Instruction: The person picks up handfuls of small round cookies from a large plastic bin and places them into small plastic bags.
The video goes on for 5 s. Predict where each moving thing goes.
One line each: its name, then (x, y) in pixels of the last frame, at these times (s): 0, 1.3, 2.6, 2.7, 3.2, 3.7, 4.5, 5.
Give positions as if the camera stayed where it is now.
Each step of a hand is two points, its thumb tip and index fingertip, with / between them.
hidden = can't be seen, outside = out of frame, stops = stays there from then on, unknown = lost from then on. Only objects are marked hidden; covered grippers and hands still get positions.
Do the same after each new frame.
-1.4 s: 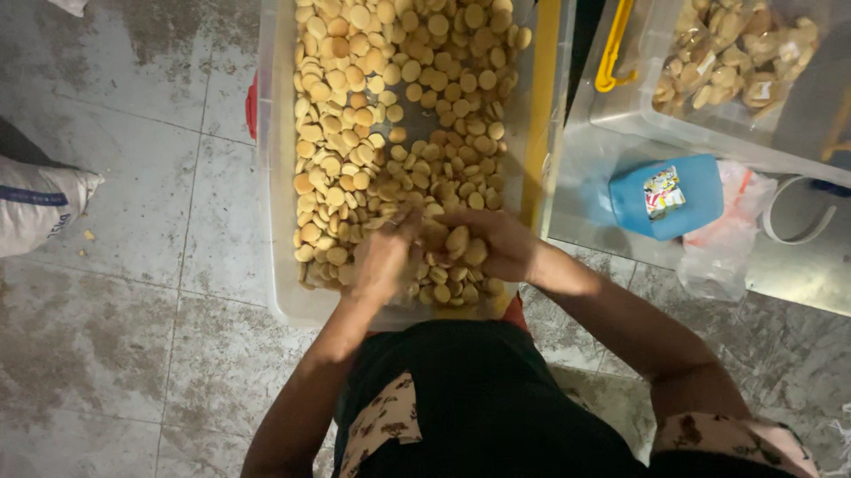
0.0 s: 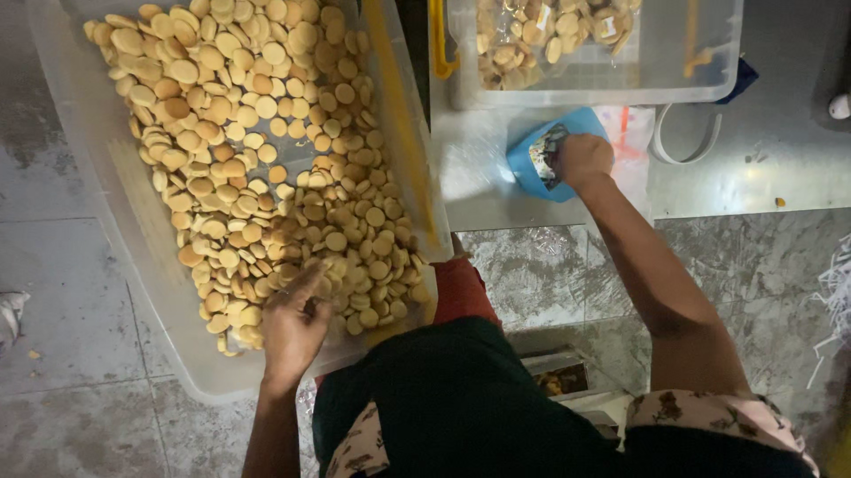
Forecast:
small clear plastic cookie bag: (332, 276) (385, 281) hidden hidden hidden hidden hidden hidden
small clear plastic cookie bag: hidden hidden (316, 299) (351, 300) (328, 339) (316, 361) (251, 334) (243, 331)
left hand: (321, 299)/(322, 265) (364, 279)/(375, 262) (341, 316)/(341, 306) (368, 330)/(372, 318) (319, 325)/(317, 316) (313, 357)/(313, 359) (230, 350)/(229, 337) (222, 346)/(218, 325)
right hand: (560, 156)/(567, 155) (403, 289)/(399, 282) (441, 210)/(432, 221) (374, 271)/(368, 277) (346, 321)/(337, 306) (329, 358)/(322, 361) (289, 131)/(295, 118) (311, 199)/(313, 178)

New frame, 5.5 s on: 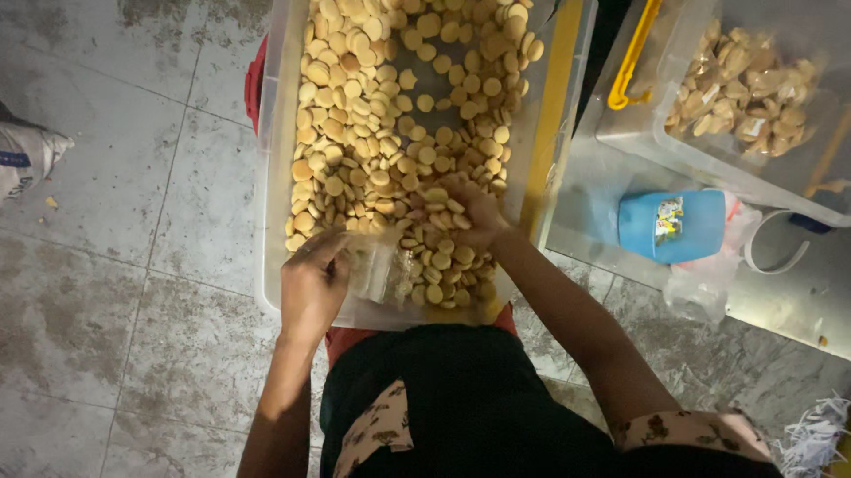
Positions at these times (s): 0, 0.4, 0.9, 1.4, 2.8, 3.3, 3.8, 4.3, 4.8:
small clear plastic cookie bag: (362, 250) (367, 246) (418, 242) (421, 230) (380, 241) (400, 241) (393, 234) (389, 231) (459, 245)
handful of round cookies: (445, 208) (455, 228) (452, 254) hidden hidden hidden hidden hidden hidden
left hand: (341, 254)/(346, 233) (348, 251)/(355, 232) (412, 240)/(419, 226) (407, 254)/(411, 224) (359, 271)/(362, 234) (389, 261)/(393, 225) (380, 258)/(386, 223) (380, 254)/(387, 220) (445, 262)/(453, 225)
right hand: (455, 179)/(424, 189) (452, 202)/(427, 212) (451, 237)/(439, 245) (449, 210)/(441, 194) (446, 202)/(416, 182) (469, 211)/(440, 214) (438, 139)/(441, 132) (446, 179)/(433, 182) (478, 253)/(463, 246)

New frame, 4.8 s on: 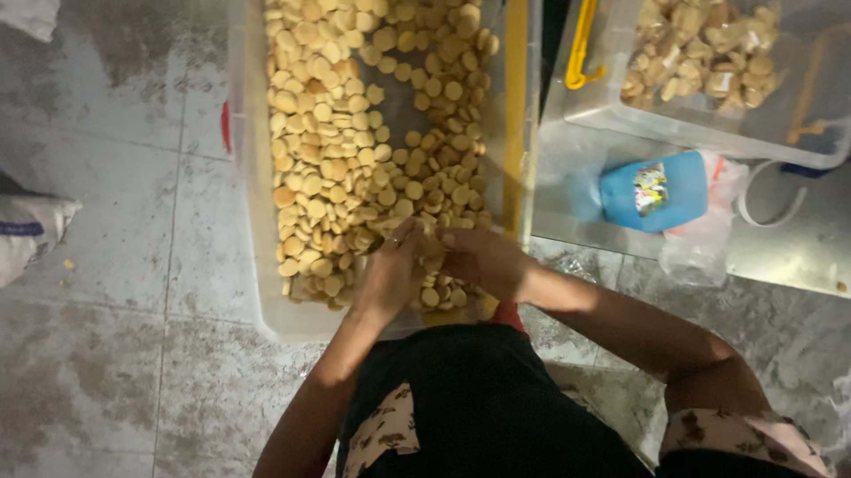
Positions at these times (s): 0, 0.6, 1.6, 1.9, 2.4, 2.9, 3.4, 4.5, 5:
small clear plastic cookie bag: (425, 244) (470, 233) (475, 237) (483, 239) (512, 237) (552, 237) (540, 235) (815, 30) hidden
small clear plastic cookie bag: hidden hidden hidden hidden hidden hidden hidden (357, 277) (402, 270)
left hand: (414, 264)/(417, 225) (432, 256)/(437, 228) (433, 258)/(431, 223) (433, 259)/(441, 224) (452, 253)/(461, 218) (478, 243)/(486, 211) (481, 253)/(495, 230) (357, 291)/(353, 283) (431, 297)/(432, 288)
right hand: (439, 249)/(428, 245) (648, 189)/(649, 181) (659, 186)/(660, 178) (666, 177)/(666, 175) (667, 173)/(662, 170) (503, 244)/(508, 245) (488, 237)/(489, 234) (767, 45)/(801, 25) (407, 260)/(406, 273)

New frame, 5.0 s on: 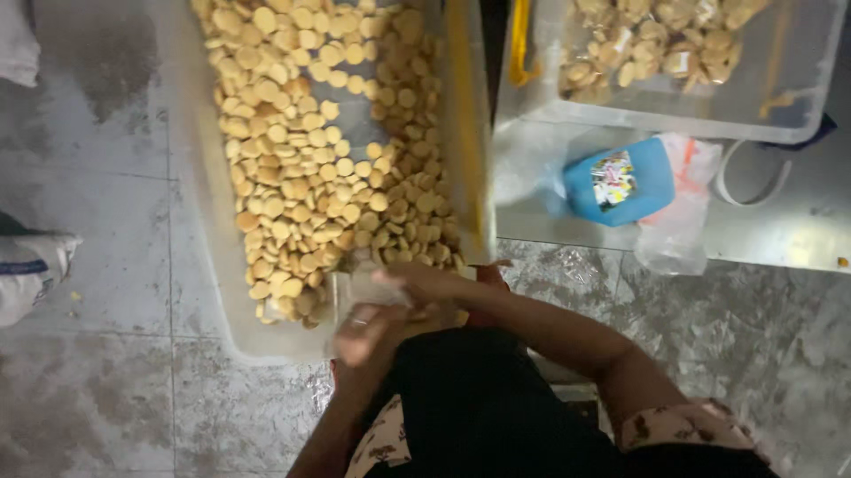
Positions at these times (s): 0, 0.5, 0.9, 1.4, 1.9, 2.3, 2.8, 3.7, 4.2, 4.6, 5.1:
small clear plastic cookie bag: (370, 289) (356, 306) (348, 306) (311, 307) (323, 292) (318, 285) (314, 276) (304, 272) (290, 291) (295, 280) (325, 267)
left hand: (397, 315)/(397, 307) (348, 302)/(347, 295) (332, 313)/(337, 320) (283, 312)/(283, 296) (297, 303)/(298, 277) (298, 298)/(300, 274) (296, 291)/(302, 273) (301, 300)/(298, 268) (278, 311)/(273, 281) (280, 304)/(278, 270) (319, 291)/(314, 259)
right hand: (375, 278)/(378, 290) (371, 299)/(367, 274) (369, 312)/(382, 304) (360, 225)/(370, 219) (362, 200)/(352, 210) (379, 203)/(360, 212) (366, 203)/(343, 208) (347, 193)/(361, 176) (377, 239)/(374, 209) (391, 194)/(372, 209) (378, 228)/(356, 244)

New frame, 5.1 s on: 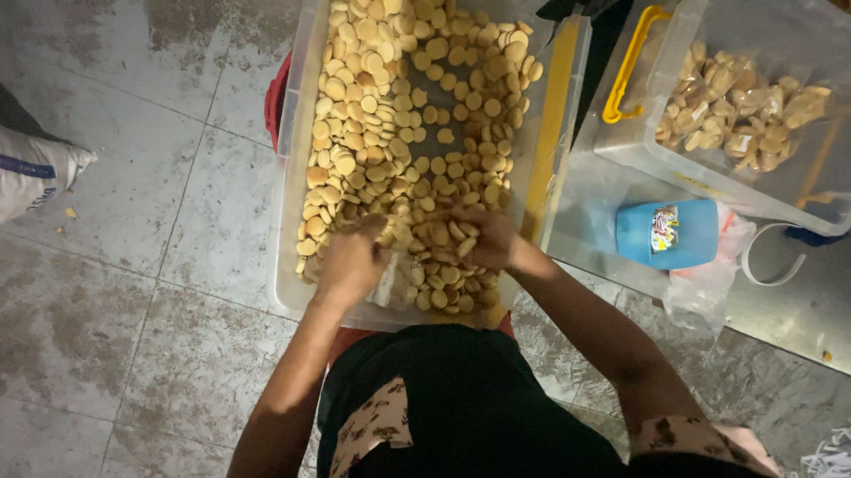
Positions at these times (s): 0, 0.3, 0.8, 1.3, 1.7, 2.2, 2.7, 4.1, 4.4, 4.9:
small clear plastic cookie bag: (392, 232) (434, 244) (488, 247) (486, 237) (501, 245) (515, 249) (526, 249) (759, 183) (757, 173) (764, 155)
small clear plastic cookie bag: hidden hidden hidden hidden hidden hidden hidden (386, 270) (381, 270) (403, 270)
left hand: (382, 254)/(383, 223) (433, 247)/(432, 229) (475, 254)/(491, 232) (479, 254)/(490, 225) (493, 256)/(495, 224) (497, 258)/(511, 228) (518, 258)/(524, 237) (395, 282)/(382, 267) (383, 279)/(378, 273) (413, 293)/(415, 292)
right hand: (455, 208)/(429, 218) (471, 217)/(443, 226) (487, 257)/(484, 231) (670, 236)/(669, 230) (654, 217)/(658, 206) (644, 217)/(656, 205) (656, 235)/(658, 228) (784, 189)/(780, 195) (767, 190)/(797, 178) (551, 233)/(549, 225)

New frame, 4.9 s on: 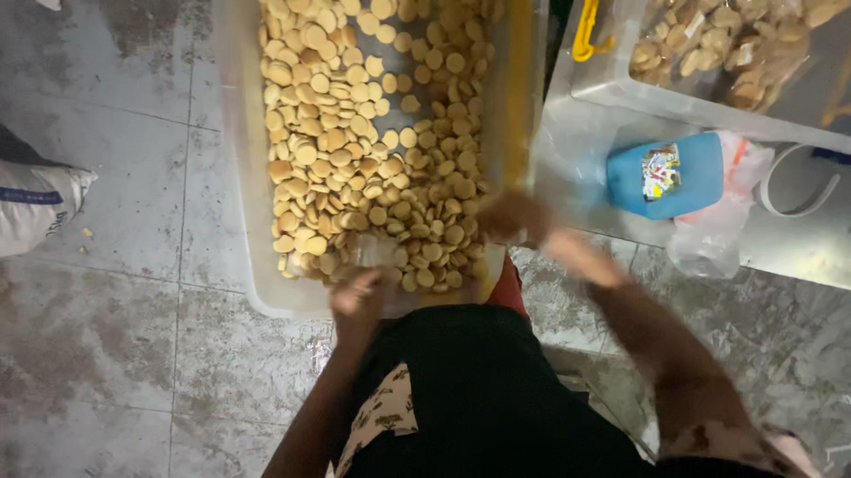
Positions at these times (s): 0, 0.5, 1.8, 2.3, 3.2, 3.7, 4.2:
small clear plastic cookie bag: (372, 255) (377, 267) (326, 250) (335, 217) (317, 229) (317, 230) (326, 226)
handful of round cookies: hidden hidden hidden (414, 188) (415, 205) stops
left hand: (385, 277)/(387, 275) (367, 257)/(366, 251) (298, 261)/(292, 241) (310, 235)/(306, 212) (292, 243)/(292, 224) (293, 244)/(295, 226) (301, 240)/(305, 220)
right hand: (523, 196)/(522, 188) (393, 264)/(386, 251) (389, 155)/(397, 126) (398, 178)/(412, 159) (415, 202)/(405, 192) (415, 204)/(407, 198) (424, 180)/(406, 191)

